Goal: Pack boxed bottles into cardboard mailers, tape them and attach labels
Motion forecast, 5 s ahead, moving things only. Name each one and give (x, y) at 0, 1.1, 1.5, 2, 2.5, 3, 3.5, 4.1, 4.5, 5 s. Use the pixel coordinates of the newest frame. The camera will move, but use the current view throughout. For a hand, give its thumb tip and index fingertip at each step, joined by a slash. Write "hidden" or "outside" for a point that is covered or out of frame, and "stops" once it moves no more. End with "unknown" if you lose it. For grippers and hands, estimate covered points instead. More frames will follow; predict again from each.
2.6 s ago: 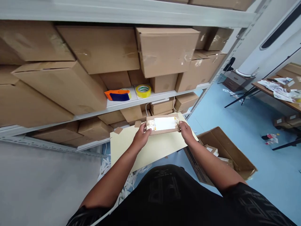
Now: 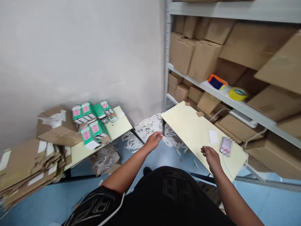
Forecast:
green and pink bottle box: (87, 136) (87, 136) (87, 136) (87, 136) (83, 139) (82, 138) (74, 141) (63, 136) (99, 125) (154, 117)
left hand: (162, 135)/(163, 135) (98, 137)/(100, 137) (76, 148)/(77, 148) (58, 155)/(62, 155) (88, 141)/(89, 144) (87, 142)/(87, 143) (79, 148)/(80, 146) (60, 144)/(73, 140) (91, 130)/(101, 129) (149, 124)/(150, 121)
right hand: (204, 147)/(202, 148) (126, 119)/(129, 121) (110, 121)/(112, 123) (89, 131)/(93, 132) (95, 134)/(101, 132) (98, 134)/(103, 134) unknown

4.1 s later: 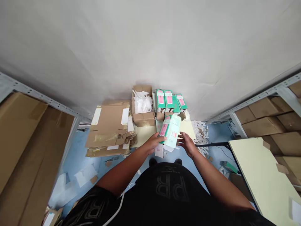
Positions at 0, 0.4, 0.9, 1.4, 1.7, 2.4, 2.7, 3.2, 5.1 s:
green and pink bottle box: (170, 131) (220, 144) outside outside outside outside outside outside outside
left hand: (167, 139)/(167, 134) (207, 145)/(203, 142) (274, 177)/(261, 163) (284, 165)/(279, 161) (291, 157)/outside (280, 168)/(283, 165) (286, 173)/(280, 167) (291, 172)/(296, 169) outside
right hand: (183, 133)/(178, 133) (215, 138)/(210, 134) (297, 170)/(283, 165) (289, 183)/(299, 170) (279, 169)/(286, 164) (272, 174)/(273, 167) (285, 177)/(280, 172) (289, 171)/(289, 172) (284, 173)/(290, 172)

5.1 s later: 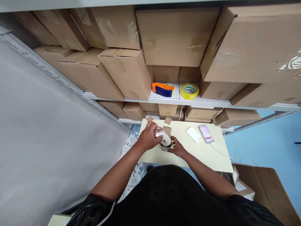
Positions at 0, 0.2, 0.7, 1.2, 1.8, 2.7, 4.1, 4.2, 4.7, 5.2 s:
green and pink bottle box: (166, 144) (155, 143) (155, 143) (155, 143) (155, 143) (155, 143) (166, 130) (167, 129) (167, 129) (169, 131)
white bottle with metallic lid: (163, 137) (158, 133) (161, 143) (158, 141) (169, 135) (176, 137) (190, 152) (192, 154) (193, 146) (180, 123)
left hand: (160, 136)/(158, 130) (150, 130)/(150, 125) (152, 131)/(155, 120) (157, 142)/(158, 129) (171, 137)/(169, 127) (178, 132)/(172, 124) (167, 120)/(165, 122) (168, 118)/(165, 121) (166, 118)/(166, 121) (166, 131)/(165, 132)
right hand: (167, 150)/(170, 136) (172, 148)/(175, 135) (168, 150)/(163, 144) (163, 154)/(161, 144) (173, 149)/(172, 137) (185, 147)/(180, 138) (192, 150)/(199, 144) (195, 151)/(202, 146) (197, 143)/(202, 139) (187, 123)/(192, 117)

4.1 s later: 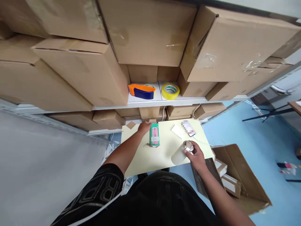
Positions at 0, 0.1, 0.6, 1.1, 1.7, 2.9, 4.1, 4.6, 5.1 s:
green and pink bottle box: (154, 135) (155, 134) (154, 134) (158, 137) (162, 136) (163, 135) (133, 130) stops
white bottle with metallic lid: (182, 153) (185, 154) (184, 146) (168, 126) (163, 137) hidden hidden hidden hidden
orange and blue tape dispenser: (142, 92) (142, 92) (142, 92) (142, 92) (142, 92) (142, 92) (142, 92) (140, 93) (153, 113)
left hand: (152, 124)/(151, 127) (153, 121)/(150, 125) (151, 121)/(151, 125) (153, 136)/(153, 138) (156, 141)/(156, 143) (159, 138)/(161, 136) (132, 136)/(130, 127) (123, 156)/(124, 151) (120, 159)/(121, 154)
right hand: (184, 150)/(188, 142) (187, 151)/(191, 144) (187, 142)/(189, 137) (176, 125)/(179, 118) (160, 142)/(162, 130) (165, 140)/(166, 132) (138, 137)/(137, 130) (144, 96)/(146, 90) (155, 122)/(157, 114)

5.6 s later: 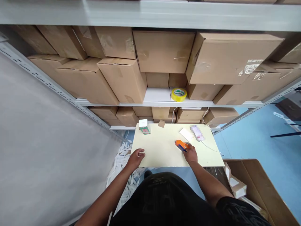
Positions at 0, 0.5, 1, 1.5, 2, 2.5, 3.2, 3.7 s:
left hand: (145, 153)/(145, 151) (157, 168)/(155, 165) outside/(135, 225) outside unknown
right hand: (185, 151)/(183, 150) (189, 157)/(187, 153) (169, 178)/(169, 176) outside outside unknown

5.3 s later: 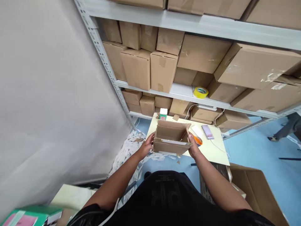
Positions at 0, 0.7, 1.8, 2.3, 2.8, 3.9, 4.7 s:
orange and blue tape dispenser: (196, 140) (196, 140) (196, 140) (196, 140) (195, 138) (177, 129) (175, 130)
foldable cardboard mailer with white strips: (172, 137) (176, 134) (175, 131) (175, 132) (176, 131) (175, 132) (174, 130)
left hand: (154, 145)/(155, 133) (166, 131)/(164, 122) (166, 129)/(167, 128) (168, 129)/(168, 125) (169, 128)/(169, 125) (167, 120)/(170, 126) (166, 119)/(167, 124)

